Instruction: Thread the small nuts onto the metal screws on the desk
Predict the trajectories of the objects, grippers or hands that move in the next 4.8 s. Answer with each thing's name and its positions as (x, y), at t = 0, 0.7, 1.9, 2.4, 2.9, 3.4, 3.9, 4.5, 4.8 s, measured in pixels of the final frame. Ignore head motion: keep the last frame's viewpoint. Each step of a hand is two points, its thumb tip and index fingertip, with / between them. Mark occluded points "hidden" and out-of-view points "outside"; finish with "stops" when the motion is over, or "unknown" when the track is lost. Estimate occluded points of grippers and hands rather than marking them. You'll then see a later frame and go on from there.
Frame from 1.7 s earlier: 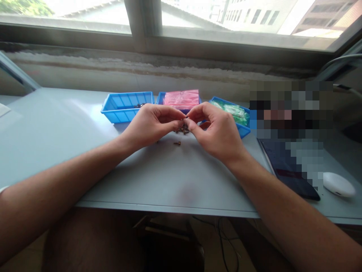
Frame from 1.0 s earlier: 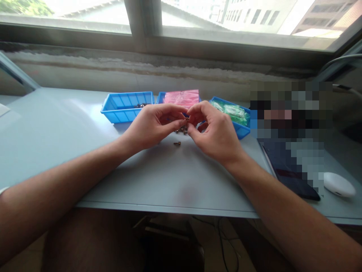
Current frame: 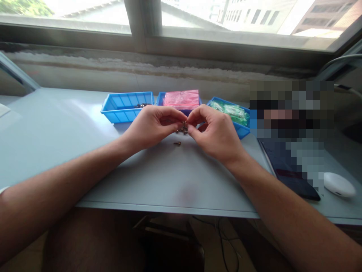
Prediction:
left hand: (186, 128)/(189, 122) (191, 121)/(187, 126) (186, 122)/(186, 122) (186, 124)/(188, 120) (184, 128)/(189, 121) (188, 123)/(187, 126) (184, 128)/(187, 124) (188, 121)/(186, 126) (186, 127)/(188, 121)

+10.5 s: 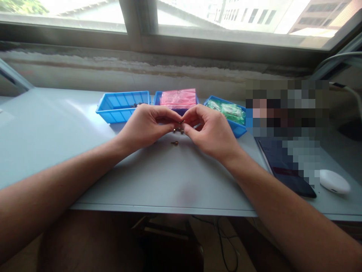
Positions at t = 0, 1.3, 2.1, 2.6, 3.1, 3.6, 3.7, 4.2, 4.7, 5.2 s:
left hand: (180, 127)/(184, 122) (185, 124)/(186, 124) (183, 122)/(183, 125) (183, 126)/(183, 118) (182, 126)/(183, 124) (185, 121)/(181, 126) (186, 124)/(185, 124) (183, 127)/(187, 121) (187, 122)/(186, 112) (188, 123)/(185, 123)

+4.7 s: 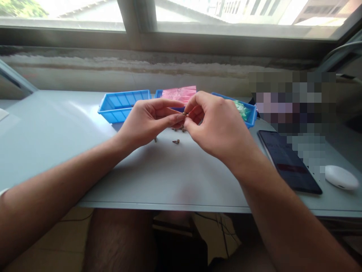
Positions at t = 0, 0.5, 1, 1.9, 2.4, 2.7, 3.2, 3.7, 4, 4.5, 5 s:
small metal screw with nut: (186, 115) (186, 118) (183, 119) (184, 116) (185, 115) (181, 116) (182, 117) (183, 117) (179, 112) (147, 90) hidden
small brass-colored screw: (176, 142) (176, 142) (176, 142) (176, 142) (176, 142) (176, 142) (176, 142) (176, 142) (176, 142) (175, 139) (173, 134)
left hand: (189, 120)/(187, 110) (189, 120)/(187, 120) (185, 124)/(185, 118) (190, 114)/(184, 121) (192, 117)/(186, 120) (184, 122)/(185, 118) (182, 123)/(185, 111) (187, 119)/(187, 118) (181, 117)/(181, 112) (151, 93)/(152, 92) (151, 99)/(153, 95)
right hand: (191, 122)/(187, 119) (188, 123)/(185, 122) (188, 119)/(183, 119) (190, 118)/(184, 119) (189, 118)/(183, 119) (188, 117)/(182, 119) (188, 121)/(178, 116) (188, 120)/(181, 120) (184, 121)/(181, 123) (178, 136)/(178, 130) (188, 134)/(177, 135)

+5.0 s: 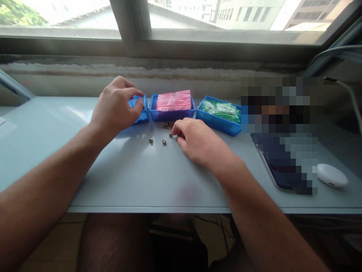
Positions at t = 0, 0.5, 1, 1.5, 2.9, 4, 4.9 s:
left hand: (146, 104)/(148, 99) (172, 127)/(178, 123) (176, 124)/(179, 120) (175, 123)/(179, 118) stops
right hand: (182, 137)/(172, 139) (183, 125)/(175, 124) (183, 119)/(175, 118) stops

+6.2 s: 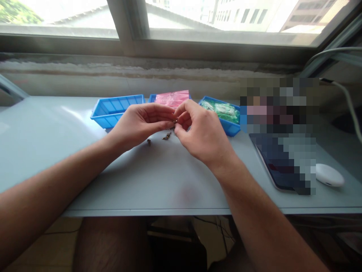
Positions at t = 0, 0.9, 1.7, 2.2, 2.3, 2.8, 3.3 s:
small metal screw with nut: (175, 121) (173, 120) (175, 120) (173, 120) (174, 120) (173, 119) (143, 101)
left hand: (177, 126)/(176, 114) (176, 126)/(174, 119) (180, 121)/(176, 125) (175, 124)/(176, 116) (176, 124)/(177, 116) (178, 122)/(169, 104) (150, 100)/(152, 99)
right hand: (181, 127)/(173, 120) (179, 123)/(174, 124) (180, 123)/(176, 124) (180, 122)/(174, 124) (181, 122)/(175, 123) (176, 125)/(174, 124) (174, 140)/(173, 141)

